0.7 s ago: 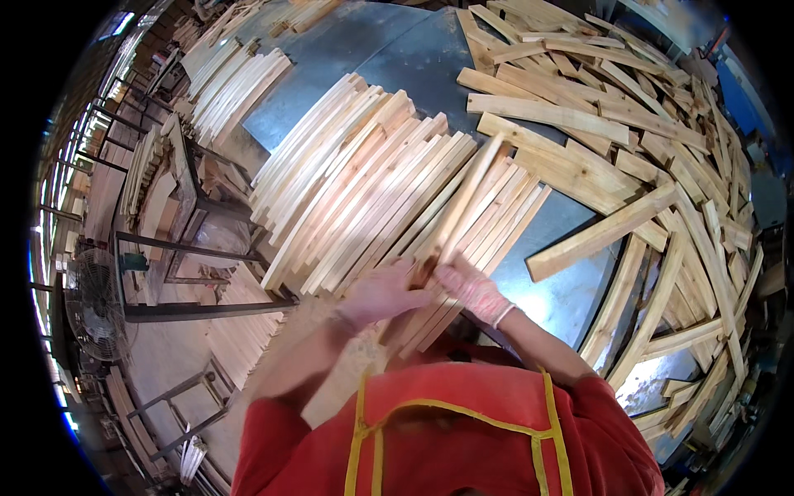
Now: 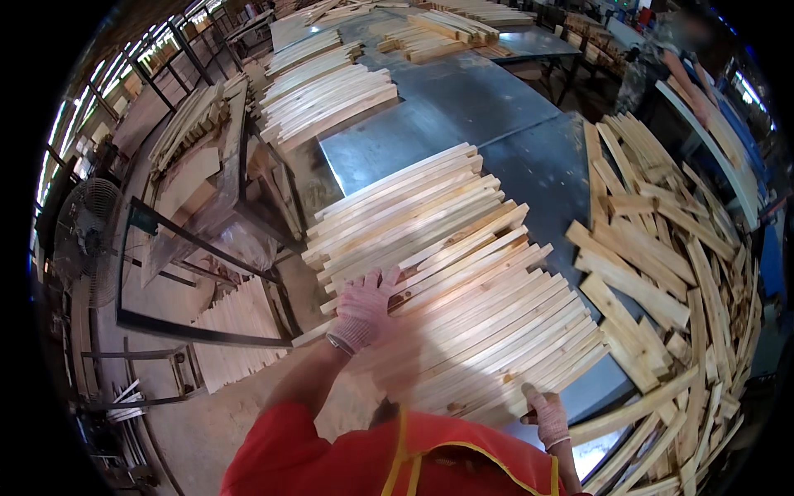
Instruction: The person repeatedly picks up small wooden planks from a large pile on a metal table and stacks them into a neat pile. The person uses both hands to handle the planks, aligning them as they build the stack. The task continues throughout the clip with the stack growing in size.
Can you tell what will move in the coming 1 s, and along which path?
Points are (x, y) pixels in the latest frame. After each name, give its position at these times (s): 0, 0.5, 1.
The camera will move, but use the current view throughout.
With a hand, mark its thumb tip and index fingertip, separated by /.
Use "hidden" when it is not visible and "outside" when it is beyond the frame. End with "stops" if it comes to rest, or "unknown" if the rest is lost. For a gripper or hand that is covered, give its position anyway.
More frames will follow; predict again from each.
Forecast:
long tan wooden plank: (635, 408) (635, 408) (612, 398)
left hand: (399, 315)/(390, 267) (350, 205)/(349, 168) (383, 241)/(390, 199)
right hand: (528, 389)/(530, 390) (423, 252)/(425, 259) (591, 402)/(618, 415)

